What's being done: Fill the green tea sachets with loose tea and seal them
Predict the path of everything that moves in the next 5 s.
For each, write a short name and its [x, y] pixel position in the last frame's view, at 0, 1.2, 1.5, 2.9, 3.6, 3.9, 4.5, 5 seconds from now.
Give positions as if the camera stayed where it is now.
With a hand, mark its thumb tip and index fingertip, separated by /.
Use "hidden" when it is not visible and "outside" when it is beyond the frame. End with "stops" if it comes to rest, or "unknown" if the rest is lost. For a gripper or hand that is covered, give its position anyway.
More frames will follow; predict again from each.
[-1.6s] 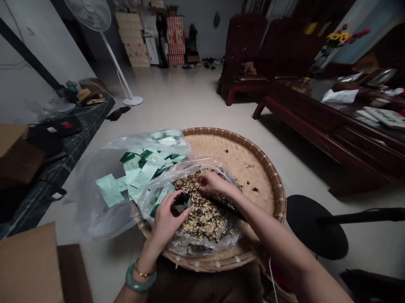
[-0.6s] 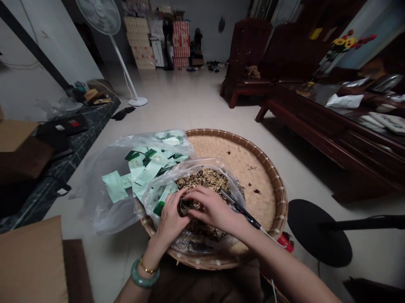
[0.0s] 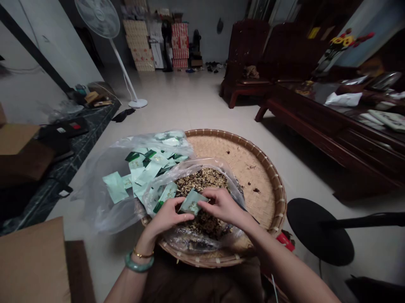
green tea sachet: [192, 203] [196, 216] [202, 217] [203, 218] [203, 210] [202, 213] [202, 209] [205, 211]
black handheld heat sealer: [242, 208] [242, 208] [242, 208] [226, 207] [224, 189] [219, 197] [221, 194] [247, 209]
left hand: [194, 216]/[195, 205] [198, 204]/[197, 206] [202, 207]/[200, 203] [214, 221]/[211, 215] [212, 215]/[207, 211] [212, 211]/[208, 208] [209, 212]/[206, 210] [213, 210]/[212, 203]
right hand: [199, 202]/[205, 209] [200, 204]/[203, 206] [201, 203]/[202, 205] [229, 223]/[222, 199] [222, 201]/[217, 188] [218, 209]/[213, 196] [220, 205]/[215, 196] [215, 201]/[214, 196]

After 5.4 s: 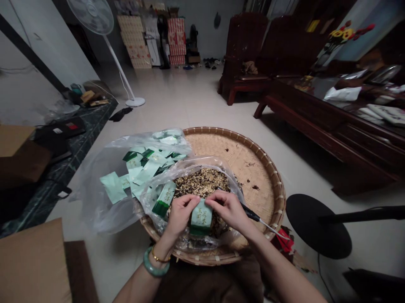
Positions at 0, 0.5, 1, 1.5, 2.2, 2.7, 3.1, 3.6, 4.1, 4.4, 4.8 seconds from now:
green tea sachet: [201, 216] [128, 174] [152, 171] [152, 171] [152, 171] [152, 171] [152, 171] [152, 171] [152, 171] hidden hidden
green tea sachet: [164, 199] [164, 199] [170, 191] [193, 200] [187, 197] [198, 198] [197, 206] [197, 205] [176, 190] [171, 188] [168, 190]
left hand: [202, 199]/[203, 205] [130, 180]/[110, 171] [166, 198]/[168, 190] [191, 203]/[188, 194] [180, 197]/[183, 195] [188, 195]/[189, 196] [188, 202]/[188, 189] [192, 210]/[197, 196] [178, 193]/[174, 183] [176, 192]/[174, 185] [174, 193]/[170, 188]
right hand: [206, 201]/[205, 207] [212, 195]/[206, 191] [201, 207]/[196, 204] [205, 196]/[198, 185] [193, 195]/[194, 195] [198, 203]/[195, 202] [205, 201]/[199, 211] [206, 204]/[198, 210] [186, 172]/[188, 175] [183, 190]/[186, 178] [178, 206]/[177, 187]

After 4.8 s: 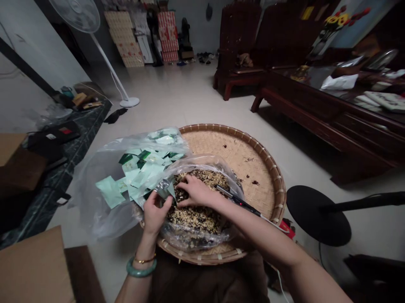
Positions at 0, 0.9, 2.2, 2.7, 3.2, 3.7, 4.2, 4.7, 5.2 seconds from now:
green tea sachet: [165, 192] [190, 197] [193, 198] [189, 200] [189, 199] [190, 199] [187, 198] stops
left hand: [172, 195]/[168, 189] [191, 201]/[188, 187] [195, 201]/[191, 186] [193, 201]/[190, 185] [193, 201]/[191, 184] [190, 202]/[187, 184] [187, 203]/[186, 187] [187, 203]/[185, 187] [190, 203]/[185, 185]
right hand: [178, 207]/[176, 188] [217, 166]/[208, 170] [200, 186]/[193, 166] [204, 185]/[196, 165] [197, 199]/[189, 178] [203, 190]/[194, 178] [210, 193]/[206, 190] [206, 184]/[201, 183] [190, 205]/[190, 195]

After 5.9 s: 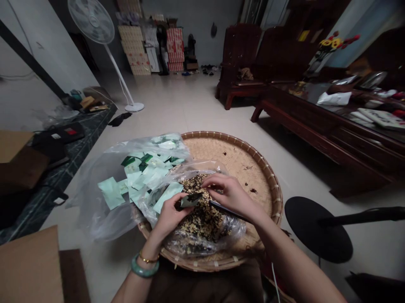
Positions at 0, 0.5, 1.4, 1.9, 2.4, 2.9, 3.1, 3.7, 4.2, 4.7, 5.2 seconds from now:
green tea sachet: [189, 201] [183, 205] [186, 204] [191, 201] [192, 203] [188, 204] [188, 205] [191, 212] [192, 208] [192, 206] [189, 205]
left hand: [192, 207]/[191, 198] [192, 208]/[193, 199] [192, 207]/[189, 199] [190, 214]/[193, 203] [186, 211]/[191, 205] [189, 211]/[193, 205] [188, 211]/[192, 204] [192, 217]/[195, 206] [192, 194]/[189, 198] [195, 195]/[193, 196] [194, 207]/[188, 188]
right hand: [209, 191]/[201, 191] [188, 206]/[187, 209] [206, 190]/[200, 185] [195, 197]/[203, 201] [193, 214]/[197, 208] [196, 206]/[192, 205] [197, 202]/[193, 205] [200, 219]/[202, 220] [194, 199]/[199, 193] [196, 196]/[202, 192] [205, 193]/[201, 193]

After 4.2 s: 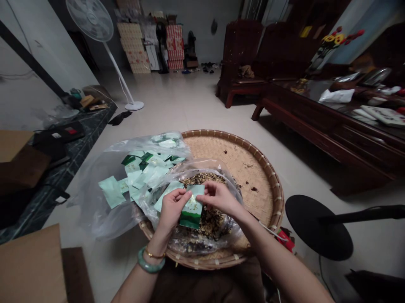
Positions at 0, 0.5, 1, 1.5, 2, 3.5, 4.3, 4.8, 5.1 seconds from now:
green tea sachet: [192, 206] [192, 205] [189, 204] [192, 207] [194, 207] [196, 209] [197, 211] [199, 211] [194, 206]
left hand: [193, 193]/[190, 196] [196, 194]/[194, 195] [194, 206]/[188, 187] [190, 206]/[191, 195] [190, 209]/[195, 195] [191, 208]/[196, 206] [191, 213]/[197, 215] [192, 213]/[196, 213] [196, 210]/[191, 187]
right hand: [195, 198]/[199, 192] [197, 195]/[202, 190] [205, 192]/[201, 192] unknown

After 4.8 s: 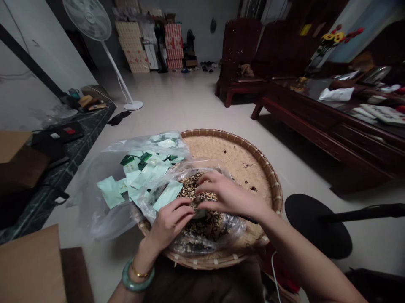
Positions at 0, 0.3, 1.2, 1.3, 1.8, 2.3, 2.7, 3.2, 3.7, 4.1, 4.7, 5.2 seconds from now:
green tea sachet: [197, 211] [192, 206] [187, 210] [188, 211] [189, 205] [189, 199] [194, 210] [194, 215] [195, 210] [195, 211] [199, 216] [199, 216]
black handheld heat sealer: [244, 216] [244, 216] [244, 216] [244, 216] [244, 216] [244, 216] [244, 216] [244, 216] [225, 201] [229, 195] [213, 199] [213, 198]
left hand: [190, 213]/[194, 213] [194, 210]/[190, 187] [194, 213]/[194, 206] [192, 213]/[194, 206] [195, 211]/[194, 196] [199, 206]/[194, 196] [191, 195]/[191, 197] [198, 200]/[194, 198] [205, 206]/[204, 202] [206, 208]/[205, 204] [210, 215]/[206, 214] [210, 215]/[206, 212]
right hand: [199, 205]/[194, 193] [194, 204]/[196, 207] [206, 212]/[203, 217] [209, 216]/[202, 218] [205, 201]/[204, 203] [194, 197]/[193, 192] [197, 198]/[195, 193] [197, 202]/[202, 202] [221, 206]/[219, 191] [224, 205]/[220, 189] [208, 204]/[201, 196] [211, 206]/[206, 192]

